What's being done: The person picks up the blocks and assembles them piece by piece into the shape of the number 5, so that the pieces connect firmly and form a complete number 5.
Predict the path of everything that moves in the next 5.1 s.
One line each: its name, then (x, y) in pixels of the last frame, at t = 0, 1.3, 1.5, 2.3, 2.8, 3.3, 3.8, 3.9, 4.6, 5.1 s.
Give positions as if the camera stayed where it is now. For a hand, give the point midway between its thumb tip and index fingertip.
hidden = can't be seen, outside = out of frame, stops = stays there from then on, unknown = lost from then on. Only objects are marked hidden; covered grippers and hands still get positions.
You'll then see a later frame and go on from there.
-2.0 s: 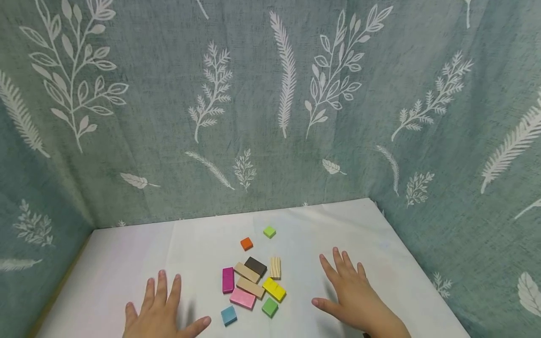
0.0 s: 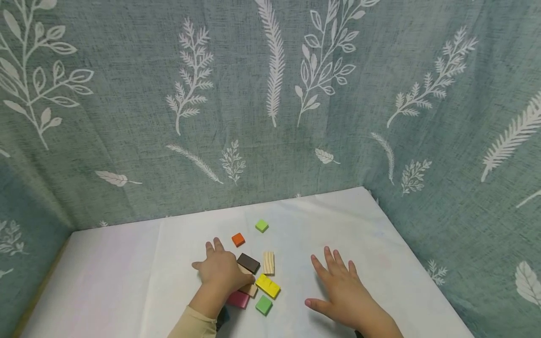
long plain wooden block: (244, 270) (221, 255) (220, 256) (232, 219) (240, 225) stops
orange square block: (238, 239) (238, 239) (238, 239) (238, 239) (238, 239) (238, 239) (238, 241) (235, 245) (224, 259) (224, 260)
left hand: (233, 269) (205, 254) (207, 259) (218, 223) (227, 228) (226, 226) (233, 243) (230, 246) (219, 261) (218, 262)

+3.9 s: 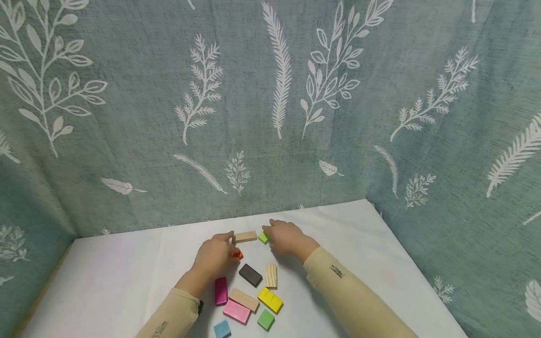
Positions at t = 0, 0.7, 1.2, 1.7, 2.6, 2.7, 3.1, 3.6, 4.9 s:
orange square block: (238, 254) (227, 269) (226, 271) stops
left hand: (233, 256) (222, 271) (221, 272) (221, 272) (218, 264) (213, 262) (208, 273) (217, 253) (234, 241)
right hand: (260, 236) (262, 235) (258, 239) (252, 236) (242, 236) (243, 237) (245, 237) (249, 231) (262, 238)

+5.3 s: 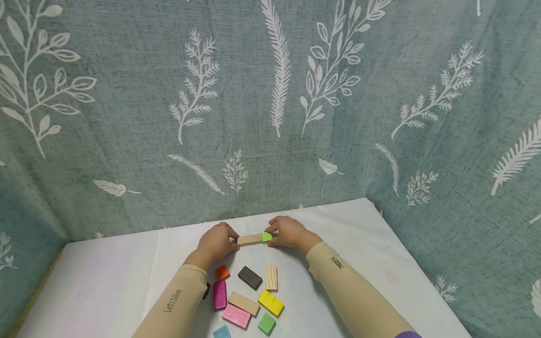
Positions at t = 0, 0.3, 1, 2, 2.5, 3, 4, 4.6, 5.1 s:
magenta rectangular block: (220, 295) (220, 295) (218, 293) (213, 252) (227, 244) (229, 249) stops
left hand: (232, 243) (220, 247) (209, 299) (206, 255) (218, 246) (221, 251) (223, 249) (217, 254) (208, 274)
right hand: (260, 237) (268, 237) (278, 244) unknown

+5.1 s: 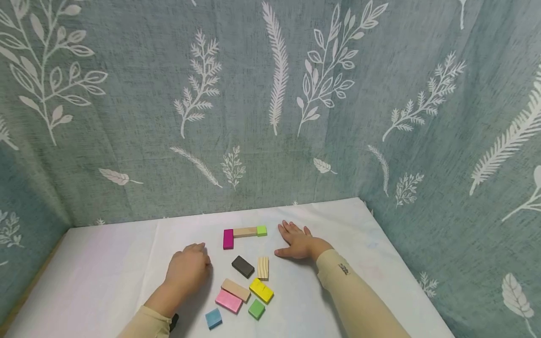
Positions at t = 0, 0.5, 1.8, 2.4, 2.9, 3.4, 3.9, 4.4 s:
dark brown rectangular block: (243, 267) (244, 266) (219, 261) (223, 262) (226, 263) (227, 261) stops
left hand: (205, 262) (236, 270) (212, 263) (215, 264) (216, 262) stops

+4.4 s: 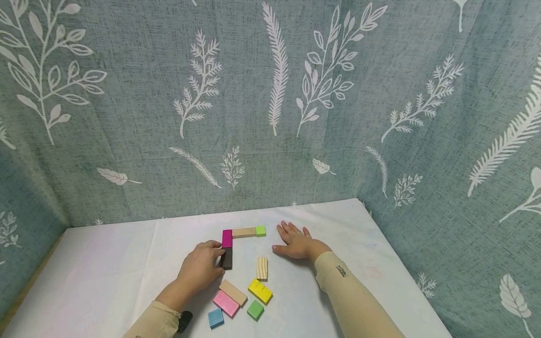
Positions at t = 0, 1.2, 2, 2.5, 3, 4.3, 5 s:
long plain wooden block: (233, 292) (233, 292) (233, 292) (235, 288) (243, 284) (252, 267) (250, 264)
striped pale wooden block: (262, 269) hidden (294, 267) (293, 271) stops
left hand: (218, 260) (223, 248) stops
right hand: (268, 236) (249, 261) (256, 295) (243, 297) (245, 281) (248, 274) (246, 267)

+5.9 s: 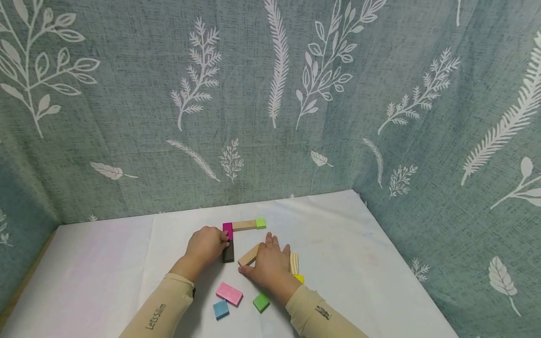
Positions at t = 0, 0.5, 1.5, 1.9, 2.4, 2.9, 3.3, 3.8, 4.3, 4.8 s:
green square block: (261, 302) (261, 302) (261, 302) (261, 302) (261, 302) (261, 302) (262, 297) (265, 294) (272, 272) (274, 256)
left hand: (222, 241) (221, 241) (222, 242) (221, 242) (219, 242) (216, 241) (221, 251) (204, 260) (187, 270) (166, 281)
right hand: (245, 255) (243, 256) (250, 254) (289, 260) (288, 262) (260, 290) (261, 303) (260, 295) (266, 275) (270, 260)

